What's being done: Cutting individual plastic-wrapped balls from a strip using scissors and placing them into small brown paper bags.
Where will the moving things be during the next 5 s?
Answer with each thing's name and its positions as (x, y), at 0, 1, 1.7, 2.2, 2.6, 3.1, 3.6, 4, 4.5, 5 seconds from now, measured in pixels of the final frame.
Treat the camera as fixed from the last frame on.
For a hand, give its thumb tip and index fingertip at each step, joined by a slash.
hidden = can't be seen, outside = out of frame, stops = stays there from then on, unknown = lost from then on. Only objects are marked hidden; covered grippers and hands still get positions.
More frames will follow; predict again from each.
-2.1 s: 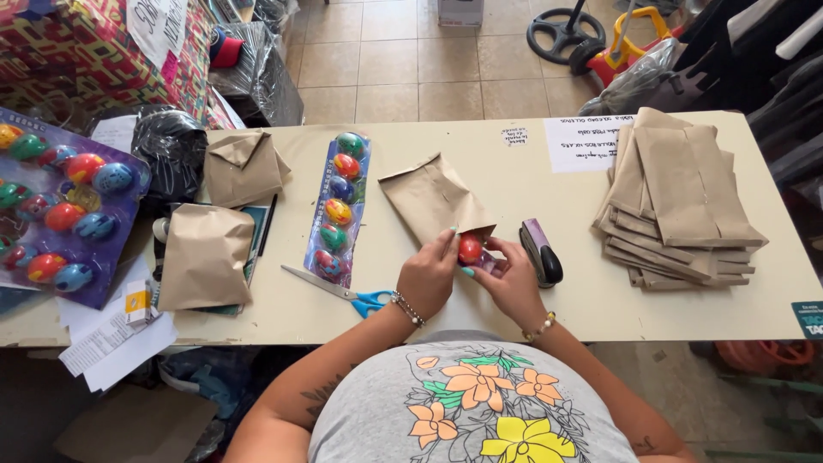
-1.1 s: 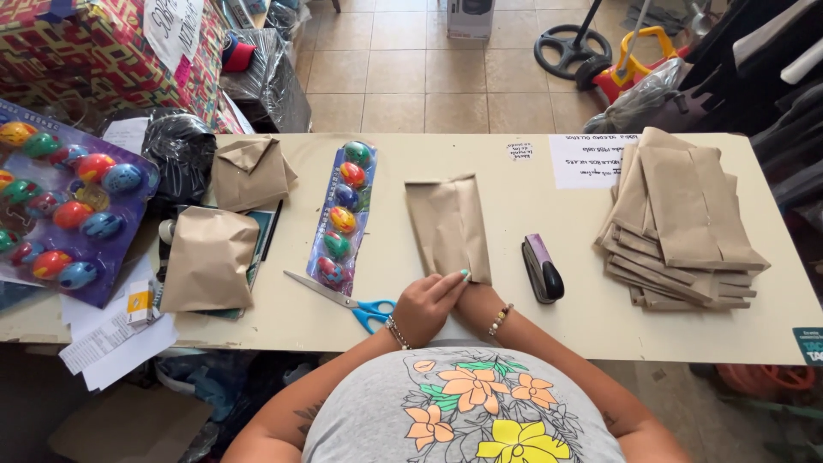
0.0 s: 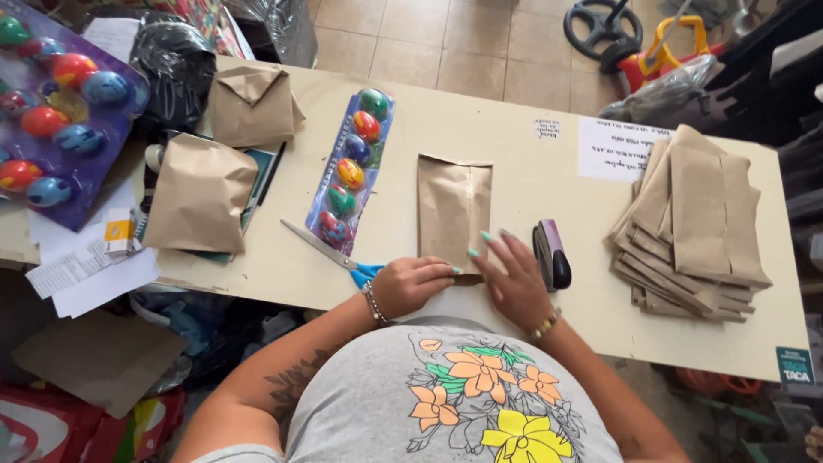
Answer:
left hand: (446, 279)/(453, 278) (438, 280)/(441, 282) (431, 275)/(433, 276) (448, 267)/(444, 265) (436, 286)/(444, 273) (439, 277)/(438, 278) (443, 258)/(434, 258) (447, 259)/(443, 240) (440, 252)/(442, 238) (466, 255)/(467, 251)
right hand: (491, 270)/(475, 253) (489, 276)/(482, 277) (491, 271)/(481, 270) (472, 269)/(470, 266) (475, 283)/(469, 277) (469, 287)/(462, 277) (464, 274)/(473, 256) (470, 291)/(459, 278) (465, 279)/(462, 271) (517, 254)/(545, 231)

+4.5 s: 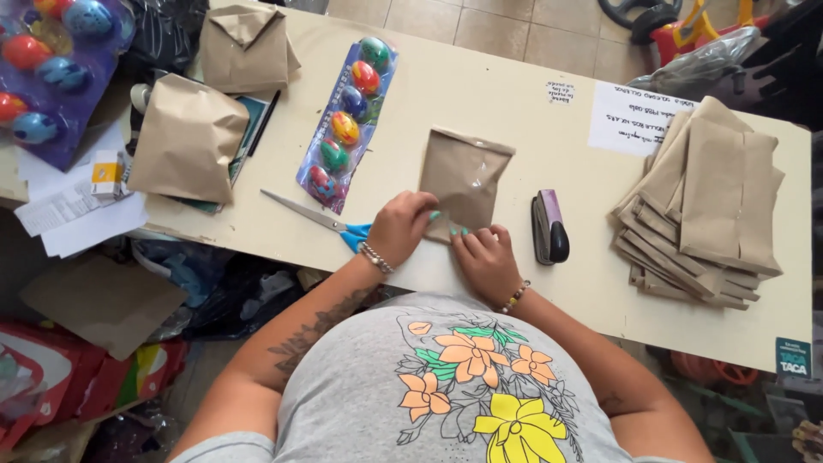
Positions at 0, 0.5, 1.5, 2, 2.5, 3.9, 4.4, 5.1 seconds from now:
small brown paper bag: (464, 184) (459, 189) (481, 175) (477, 164) (212, 107) (236, 106) stops
black and purple stapler: (549, 226) (543, 214) (536, 138) (584, 127) (553, 190) (566, 206) stops
blue-handled scissors: (337, 226) (337, 226) (337, 226) (337, 226) (337, 226) (456, 251) (412, 231) (414, 233)
strip of wrapped colorful balls: (346, 122) (346, 122) (346, 122) (346, 122) (346, 122) (365, 125) (414, 158) (428, 159)
wrapped red and blue ball: (321, 183) (321, 183) (321, 183) (321, 183) (321, 183) (343, 184) (374, 210) (385, 212)
left hand: (434, 217)/(437, 203) (458, 220)/(459, 216) (482, 175)/(476, 168) (438, 153)/(445, 136) (141, 45)/(130, 40) (346, 175)/(321, 160) (377, 197)/(360, 186) (390, 200)/(363, 187)
right hand: (458, 246)/(455, 238) (514, 223)/(545, 201) (517, 129)/(517, 130) (593, 109)/(573, 110) (557, 208)/(558, 202) (470, 284)/(468, 269) (418, 251)/(416, 258) (423, 264)/(420, 266)

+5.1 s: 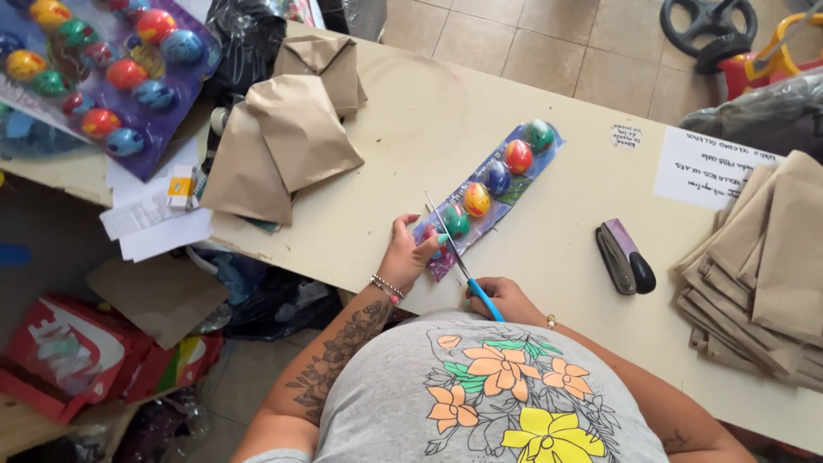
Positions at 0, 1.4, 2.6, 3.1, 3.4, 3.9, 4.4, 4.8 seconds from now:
blue-handled scissors: (465, 273) (477, 265) (474, 277) (461, 270) (449, 255) stops
strip of wrapped colorful balls: (484, 195) (513, 208) (505, 221) (527, 207) stops
wrapped red and blue ball: (436, 246) (453, 250) (451, 266) (443, 257) (427, 255) (462, 270) (501, 284) (516, 287)
left hand: (443, 236)/(416, 218) (460, 250)/(436, 251) (445, 248)/(441, 259) (439, 252)/(433, 249) (426, 258)/(417, 240) (452, 269)/(447, 250) (481, 257)/(487, 257) (496, 263)/(503, 260)
right hand: (470, 302)/(467, 303) (460, 300)/(468, 306) (458, 298)/(471, 311) (458, 305)/(464, 290) (457, 286)/(454, 261) (491, 286)/(488, 278) (519, 307)/(515, 298) (534, 313)/(531, 306)

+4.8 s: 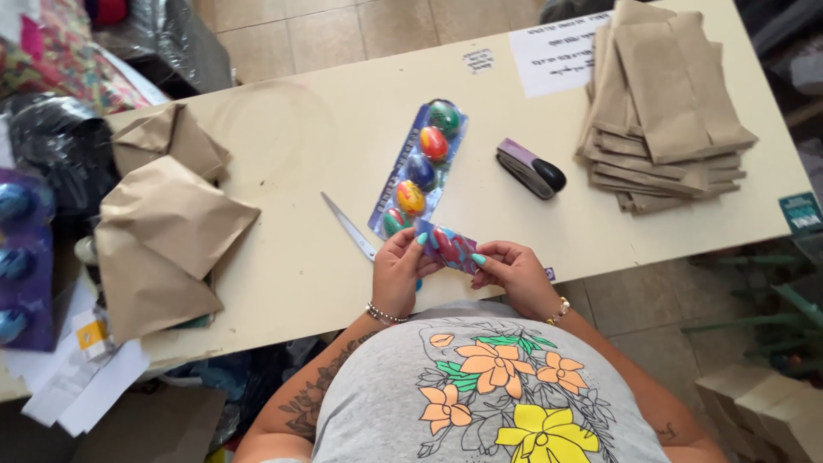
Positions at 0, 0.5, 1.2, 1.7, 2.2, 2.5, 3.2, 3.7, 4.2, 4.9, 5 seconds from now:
strip of wrapped colorful balls: (418, 171) (423, 165) (319, 164) stops
wrapped red and blue ball: (447, 247) (475, 233) (468, 232) (423, 234) (374, 238) (360, 249) (448, 230) (464, 235) (493, 225) (468, 260) (470, 256)
small brown paper bag: (679, 87) (679, 87) (679, 87) (699, 80) (567, 69) (419, 184) (419, 180) (426, 174) (402, 194) (434, 204) (432, 201)
left hand: (420, 235)/(427, 228) (443, 217)/(442, 186) (425, 225)/(399, 176) (431, 238)/(416, 212) (370, 240)/(360, 217) (357, 259)/(329, 224) (372, 215)/(370, 176) (389, 214)/(395, 206) (422, 258)/(421, 221) (429, 240)/(433, 230) (429, 243)/(435, 224)
right hand: (479, 259)/(474, 253) (507, 250)/(504, 245) (504, 241)/(499, 233) (636, 150)/(676, 108) (623, 142)/(607, 137) (484, 168)/(481, 175) (463, 256)/(459, 223) (464, 231)/(471, 222) (489, 230)/(490, 216) (474, 258)/(472, 248) (478, 256)/(476, 245)

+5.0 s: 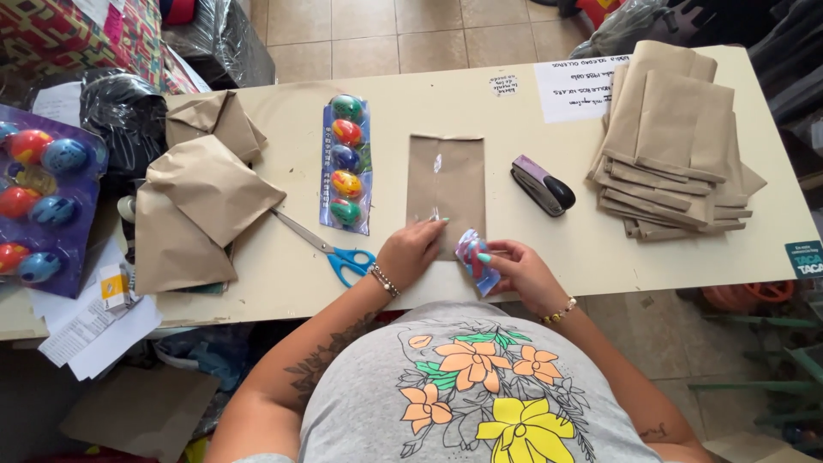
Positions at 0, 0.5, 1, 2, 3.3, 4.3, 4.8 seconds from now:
wrapped red and blue ball: (476, 258) (506, 252) (508, 244) (495, 248) (493, 247) (469, 229) (472, 220)
small brown paper bag: (445, 197) (439, 192) (433, 186) (431, 186) (427, 186) (431, 169) (429, 161)
left hand: (438, 245)/(445, 226) (437, 256)/(440, 223) (441, 247)/(447, 226) (445, 248)/(447, 224) (449, 252)/(448, 224) (450, 218)/(457, 205) (457, 212)/(464, 202)
right hand: (483, 258)/(482, 250) (523, 243)/(500, 245) (531, 238)/(499, 236) (515, 241)/(486, 236) (513, 239)/(486, 237) (474, 222)/(485, 220) (476, 220)/(485, 207)

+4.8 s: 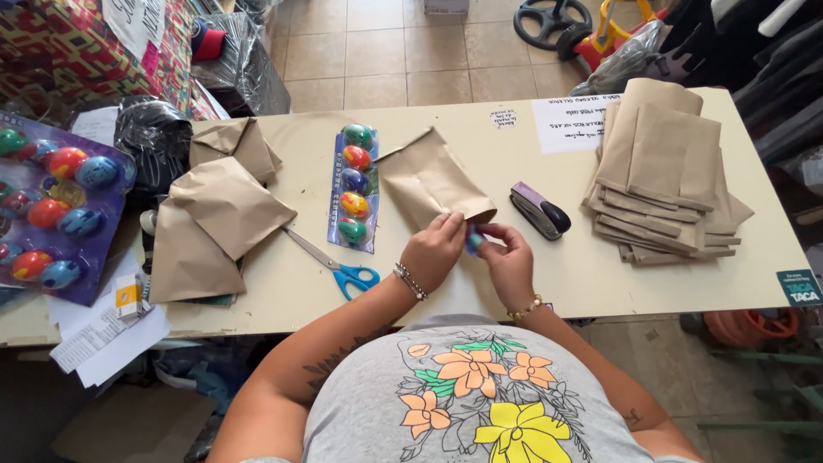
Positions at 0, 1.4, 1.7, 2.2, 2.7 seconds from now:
small brown paper bag: (433, 181) (435, 204) (433, 208) (442, 209) (461, 190)
left hand: (459, 231)/(465, 222) (448, 258)/(451, 255) (434, 279)/(442, 264) (431, 255)/(443, 244) (418, 175)/(425, 162)
right hand: (477, 240)/(485, 229) (468, 287)/(461, 273) (474, 253)/(459, 250) (478, 245)/(472, 244) (518, 162)/(522, 159)

